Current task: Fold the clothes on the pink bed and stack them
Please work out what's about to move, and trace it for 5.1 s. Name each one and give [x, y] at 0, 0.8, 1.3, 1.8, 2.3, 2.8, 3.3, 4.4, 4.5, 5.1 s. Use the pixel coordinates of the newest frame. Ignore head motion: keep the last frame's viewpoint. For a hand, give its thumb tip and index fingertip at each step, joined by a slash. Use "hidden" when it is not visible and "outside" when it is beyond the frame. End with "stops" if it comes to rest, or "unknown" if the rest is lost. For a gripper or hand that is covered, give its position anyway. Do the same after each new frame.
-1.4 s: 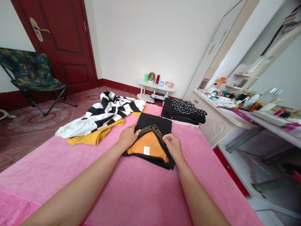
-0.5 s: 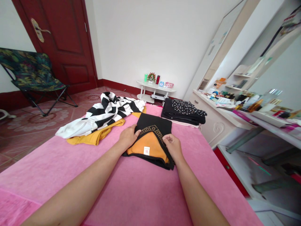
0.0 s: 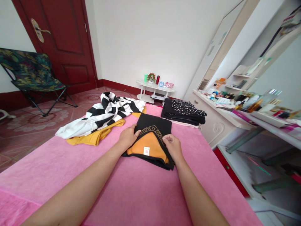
black top with gold-patterned neckline and orange lining: [151, 135] [159, 132] [163, 136] [159, 136] [159, 137] [173, 118] [181, 105] [185, 104] stops
left hand: [140, 130]/[136, 125] [173, 161]/[171, 145] [155, 132]/[160, 132] [145, 138]/[147, 134] stops
right hand: [164, 138]/[163, 139] [167, 131]/[164, 130] [168, 136]/[167, 134] [164, 137]/[164, 135] [164, 137]/[165, 136] [178, 119]/[181, 119] [188, 110]/[187, 104] [177, 116]/[175, 103] [176, 113]/[175, 103] [169, 111]/[174, 106]

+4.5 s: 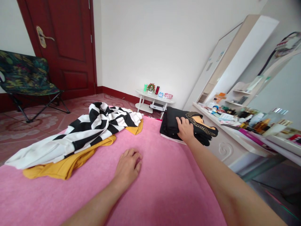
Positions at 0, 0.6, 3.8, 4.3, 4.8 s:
black top with gold-patterned neckline and orange lining: [189, 121] [187, 121] [191, 131] stops
right hand: [178, 131]/[176, 119] [169, 128]/[175, 122] [139, 169]/[136, 168] unknown

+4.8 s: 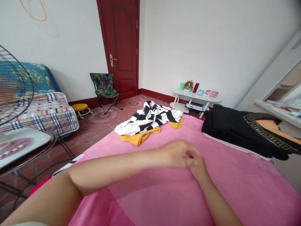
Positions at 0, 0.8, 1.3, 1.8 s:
black and white striped shirt: [148, 119] [152, 117] [196, 162] [196, 165]
left hand: [193, 160]/[200, 155] [145, 121]/[144, 121] [215, 208]/[208, 197] [184, 156]/[187, 151]

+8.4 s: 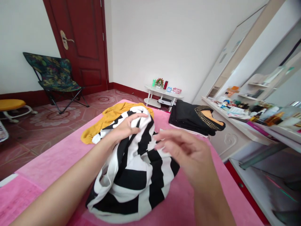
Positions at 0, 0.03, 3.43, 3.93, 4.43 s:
black and white striped shirt: [136, 166] [137, 166] [172, 144] [165, 142] [165, 142]
left hand: [141, 131]/[147, 118] [144, 136]/[153, 124] [156, 147]/[157, 138] stops
right hand: [160, 148]/[154, 140] [168, 138]/[164, 129] unknown

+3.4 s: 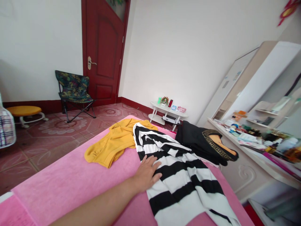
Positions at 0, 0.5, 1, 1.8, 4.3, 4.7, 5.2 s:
black and white striped shirt: [179, 173] [171, 168] [171, 168] [174, 163] [150, 200] [143, 197] [144, 208]
left hand: [161, 174]/[162, 163] [161, 173]/[162, 164] [160, 171]/[162, 163] [154, 161]/[150, 147] [132, 157]/[133, 145] [115, 169]/[121, 155] [119, 163]/[124, 152]

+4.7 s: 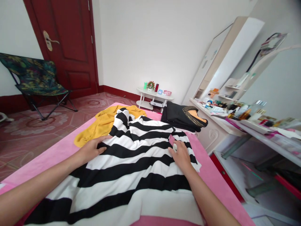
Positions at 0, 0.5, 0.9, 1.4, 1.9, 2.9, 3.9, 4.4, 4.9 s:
black and white striped shirt: [136, 163] [138, 167] [143, 171] [142, 165] [138, 165] [146, 155] [144, 166] [143, 167] [145, 169]
left hand: [108, 147]/[112, 137] [111, 141]/[114, 132] [97, 163]/[101, 165] [123, 128]/[121, 119] [110, 117]/[109, 111] [138, 114]/[136, 106] [144, 145]/[145, 139] [144, 146]/[145, 139] [148, 152]/[148, 142]
right hand: [168, 148]/[170, 142] [196, 162]/[194, 154] unknown

